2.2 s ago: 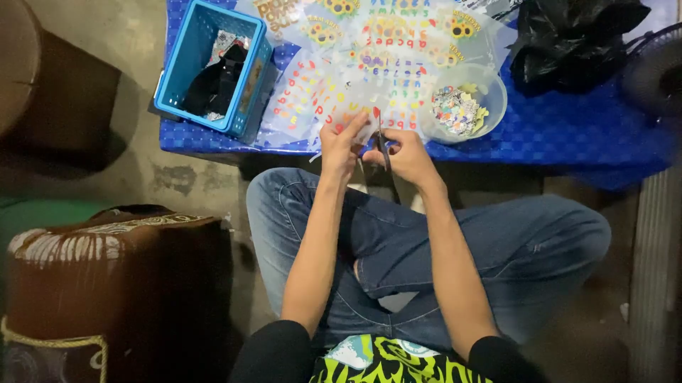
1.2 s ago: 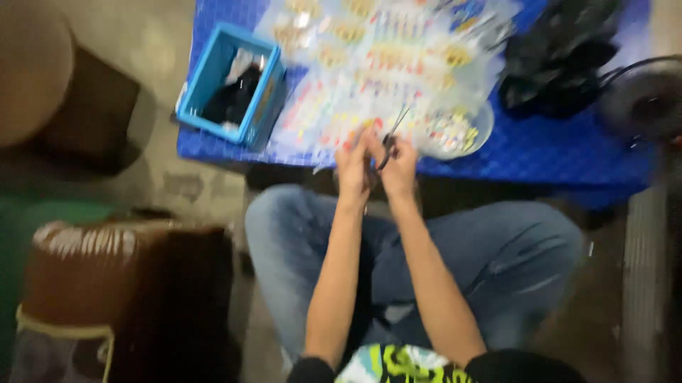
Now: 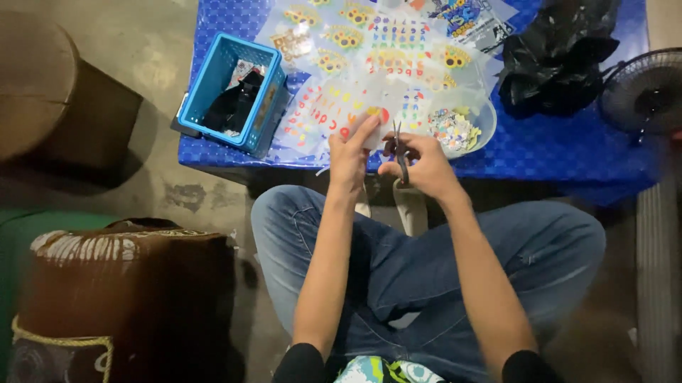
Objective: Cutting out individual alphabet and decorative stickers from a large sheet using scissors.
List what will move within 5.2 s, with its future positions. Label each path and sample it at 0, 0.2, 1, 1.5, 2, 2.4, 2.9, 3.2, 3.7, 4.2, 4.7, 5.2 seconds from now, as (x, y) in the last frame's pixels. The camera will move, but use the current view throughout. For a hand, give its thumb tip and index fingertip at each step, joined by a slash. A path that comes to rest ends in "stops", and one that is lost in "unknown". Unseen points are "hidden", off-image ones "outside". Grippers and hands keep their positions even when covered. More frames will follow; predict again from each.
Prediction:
left hand: (376, 119)/(369, 113) (389, 117)/(381, 115) (385, 121)/(375, 121) (383, 123)/(372, 121) (379, 121)/(365, 129) (392, 125)/(383, 128) (390, 126)/(382, 125) (392, 130)/(380, 123) (390, 129)/(380, 123) (391, 128)/(380, 123) (395, 131)/(383, 125) (389, 131)/(379, 129)
right hand: (374, 171)/(385, 153) (375, 158)/(394, 164) (375, 163)/(397, 168) (372, 169)/(391, 173) (370, 168)/(389, 177) (377, 166)/(397, 177) (380, 168)/(399, 177) (384, 166)/(398, 173) (389, 162)/(397, 171) (384, 162)/(403, 172) (390, 157)/(405, 168) (387, 163)/(399, 169)

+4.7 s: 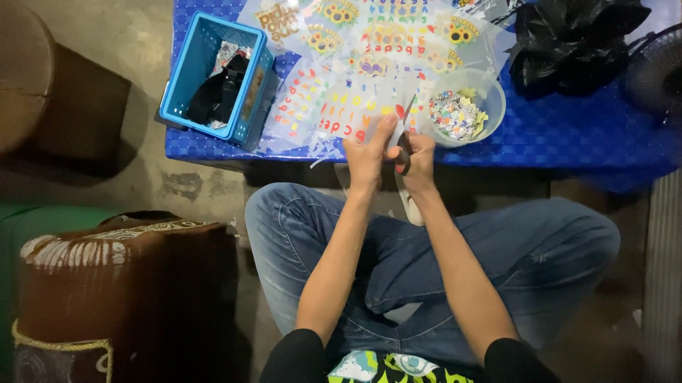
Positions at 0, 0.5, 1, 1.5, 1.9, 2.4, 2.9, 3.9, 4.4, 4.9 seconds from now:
black-handled scissors: (404, 135) (399, 136) (399, 139) (400, 140) (401, 142) (401, 146) (402, 140) (393, 147) (390, 142) (391, 138)
left hand: (389, 120)/(377, 114) (383, 121)/(372, 119) (384, 127)/(373, 120) (387, 130)/(375, 124) (384, 133)/(371, 124) (385, 140)/(371, 128) (376, 124)/(371, 131) (376, 118)/(378, 134) stops
right hand: (383, 150)/(400, 160) (381, 156)/(394, 160) (387, 158)/(398, 165) (391, 158)/(396, 162) (390, 155)/(401, 164) (392, 166)/(402, 170) (390, 159)/(404, 163) (378, 170)/(396, 171) (371, 160)/(387, 167) (372, 151)/(387, 163)

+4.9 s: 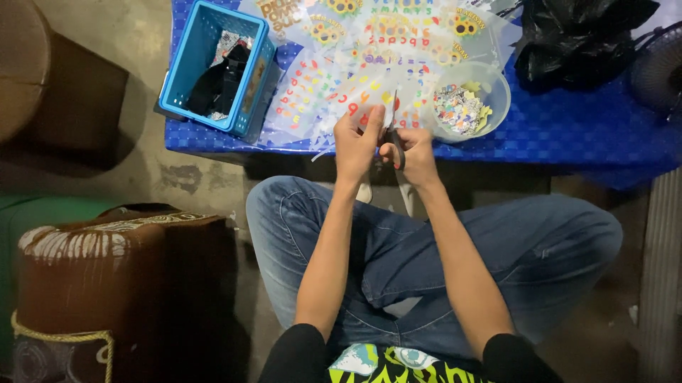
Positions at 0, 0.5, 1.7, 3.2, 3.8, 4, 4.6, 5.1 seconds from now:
black-handled scissors: (393, 131) (396, 130) (400, 127) (409, 123) (433, 106) (438, 108) (426, 129) (395, 143)
translucent alphabet sticker sheet: (368, 94) (364, 95) (365, 92) (371, 92) (374, 99) (370, 88) (346, 74) (353, 66)
left hand: (381, 108)/(381, 125) (377, 113)/(374, 128) (386, 113)/(382, 130) (399, 114)/(395, 138) (380, 116)/(376, 114) (383, 116)/(378, 122) (376, 114)/(372, 107) (380, 117)/(369, 109)
right hand: (374, 144)/(389, 157) (376, 144)/(394, 156) (378, 141)/(390, 156) (384, 130)/(397, 152) (406, 111)/(411, 105) (407, 113)/(416, 108) (396, 139)/(403, 136) (379, 161)/(390, 158)

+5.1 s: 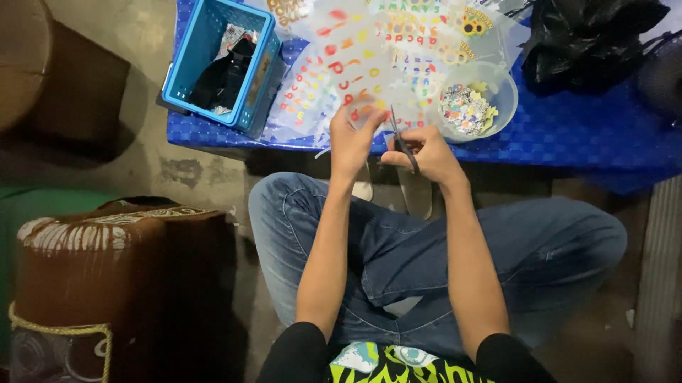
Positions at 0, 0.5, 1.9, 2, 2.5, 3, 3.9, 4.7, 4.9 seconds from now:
black-handled scissors: (400, 139) (404, 135) (433, 105) (434, 103) (442, 105) (512, 101) (438, 105) (403, 93) (405, 89)
translucent alphabet sticker sheet: (359, 61) (373, 71) (368, 86) (380, 88) (380, 93) (378, 92) (389, 88) (381, 77) (378, 71)
left hand: (385, 113)/(374, 105) (393, 117)/(380, 103) (395, 108)/(374, 96) (400, 110)/(382, 101) (383, 107)/(383, 100) (372, 105)/(372, 90) (371, 107)/(352, 87) (391, 113)/(381, 95) (389, 108)/(380, 92)
right hand: (383, 157)/(394, 155) (384, 150)/(399, 156) (402, 111)/(413, 106) (404, 109)/(416, 102) (418, 105)/(431, 98) (487, 92)/(498, 94) (408, 102)/(417, 105) (383, 121)/(392, 107) (390, 114)/(398, 115)

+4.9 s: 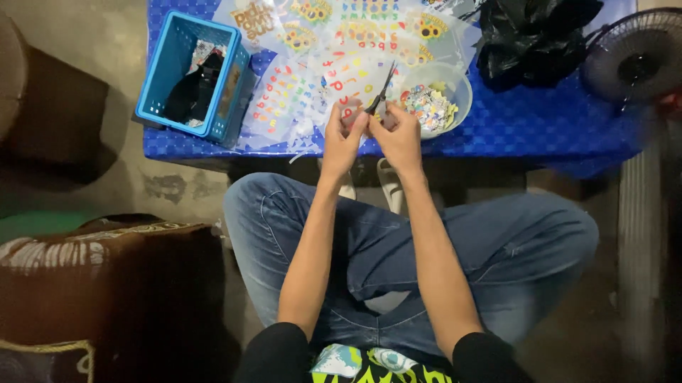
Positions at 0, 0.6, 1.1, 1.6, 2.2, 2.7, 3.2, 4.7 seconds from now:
black-handled scissors: (380, 97) (426, 97) (374, 137) (370, 137) (371, 136) (367, 138) (368, 139) (387, 121)
translucent alphabet sticker sheet: (356, 81) (363, 98) (333, 93) (346, 90) (348, 104) (338, 107) (331, 91) (355, 106)
left hand: (366, 114)/(359, 100) (349, 104)/(338, 92) (334, 111)/(318, 101) (348, 107)/(332, 98) (352, 105)/(350, 109) (342, 107)/(341, 111) (348, 104)/(345, 95) (370, 114)/(368, 119)
right hand: (368, 119)/(375, 122) (372, 127)/(382, 133) (365, 155)/(371, 156) (358, 158)/(369, 157) (359, 152)/(371, 158) (359, 159)/(367, 158) (359, 161)/(367, 163) (374, 152)/(368, 144)

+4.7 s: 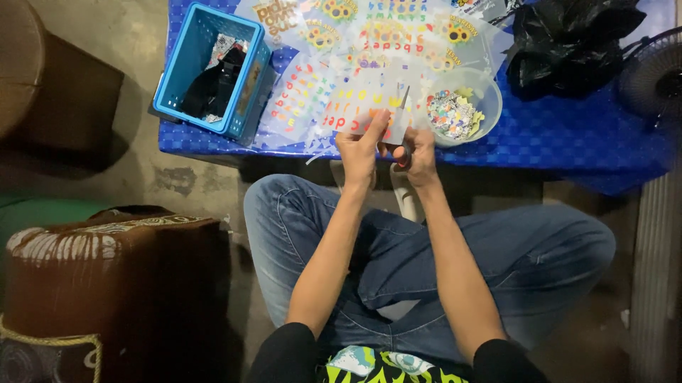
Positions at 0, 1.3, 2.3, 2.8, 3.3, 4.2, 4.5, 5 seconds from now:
black-handled scissors: (402, 122) (397, 130) (396, 133) (390, 140) (393, 138) (396, 126) (397, 127) (391, 128)
translucent alphabet sticker sheet: (368, 105) (346, 107) (348, 109) (339, 110) (344, 107) (348, 109) (350, 110) (344, 110)
left hand: (383, 114)/(381, 119) (381, 122)/(373, 105) (383, 117)/(367, 105) (377, 121)/(364, 106) (376, 119)/(358, 105) (381, 123)/(366, 106) (383, 121)/(368, 105) (373, 122)/(375, 124)
right hand: (388, 156)/(381, 146) (385, 154)/(398, 159) (379, 160)/(393, 161) (367, 164)/(387, 160) (380, 157)/(399, 158) (385, 160)/(374, 144) (390, 158)/(378, 147) (382, 161)/(373, 146)

